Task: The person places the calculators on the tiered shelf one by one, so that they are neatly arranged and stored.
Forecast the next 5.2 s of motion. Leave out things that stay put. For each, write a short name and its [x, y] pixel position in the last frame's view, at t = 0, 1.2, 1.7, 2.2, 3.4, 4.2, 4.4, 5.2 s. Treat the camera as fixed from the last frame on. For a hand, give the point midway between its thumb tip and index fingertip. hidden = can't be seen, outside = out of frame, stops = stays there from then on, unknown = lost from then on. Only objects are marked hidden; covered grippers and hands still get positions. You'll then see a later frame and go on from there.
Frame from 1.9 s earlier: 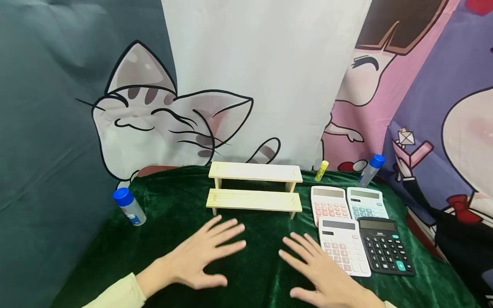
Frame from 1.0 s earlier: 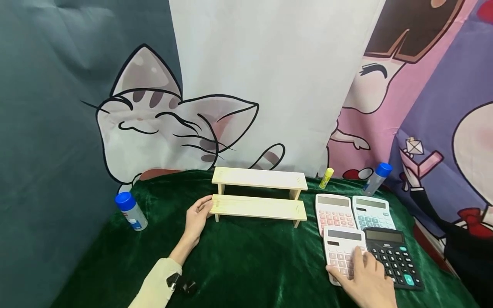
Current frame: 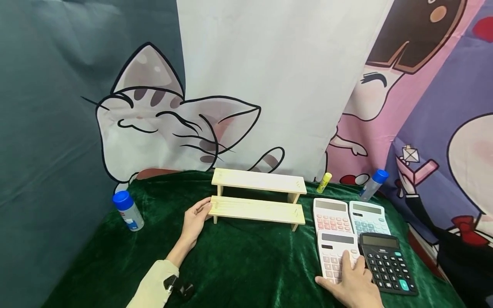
white calculator with pale pink keys: [340, 259] [301, 209] [262, 181] [242, 174] [246, 175] [243, 175] stops
right hand: [333, 270] [299, 223] [261, 194] [241, 185] [260, 188] [250, 191] stops

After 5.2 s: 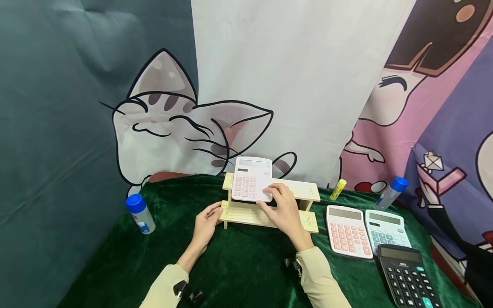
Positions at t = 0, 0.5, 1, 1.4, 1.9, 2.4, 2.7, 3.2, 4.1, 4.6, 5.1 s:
pink calculator: [349, 231] [349, 231] [349, 231] [349, 231] [349, 230] [349, 229] [348, 230] [348, 230] [349, 213] [331, 194] [302, 183]
right hand: [260, 199] [268, 202] [312, 212] [332, 219] [343, 228] [342, 235] [341, 235] [341, 234] [346, 218] [327, 198] [297, 189]

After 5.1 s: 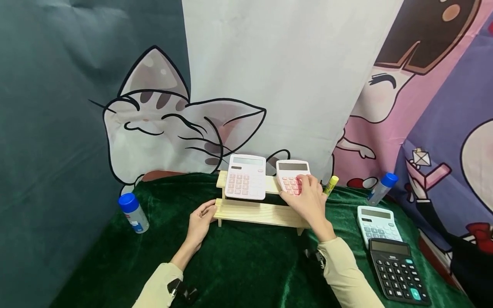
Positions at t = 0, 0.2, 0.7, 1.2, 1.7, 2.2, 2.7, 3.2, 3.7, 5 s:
pink calculator: [295, 181] [291, 181] [290, 181] [286, 180] stops
black calculator: [398, 270] [398, 270] [398, 270] [398, 270] [398, 270] [398, 270] [398, 270] [398, 270] [396, 268] [378, 250]
right hand: [290, 186] [285, 186] [295, 193] [292, 196] [291, 196] [300, 191] [346, 206] [387, 234] [393, 267] [373, 248]

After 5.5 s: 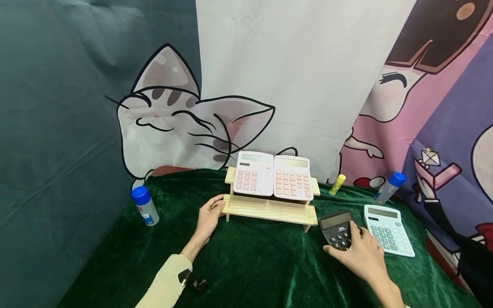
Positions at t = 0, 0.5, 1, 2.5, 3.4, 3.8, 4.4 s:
black calculator: [344, 237] [306, 229] [275, 218] [255, 211] [249, 208] stops
right hand: [340, 235] [303, 230] [273, 220] [258, 220] [254, 219] [254, 219] [327, 207]

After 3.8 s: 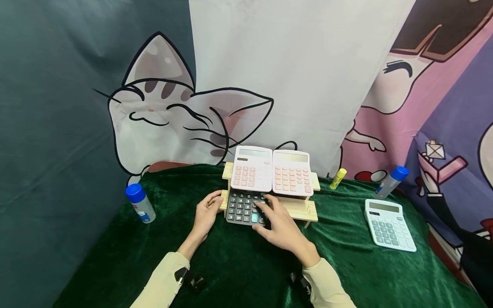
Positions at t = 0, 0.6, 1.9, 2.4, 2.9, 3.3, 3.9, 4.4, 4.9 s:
light blue calculator: [390, 224] [390, 224] [389, 224] [385, 216] [367, 194] [324, 222] [301, 228] [298, 214] [296, 215]
right hand: [253, 216] [328, 204] [386, 227] [387, 220] [370, 199] [327, 223] [303, 236] [298, 222] [300, 226]

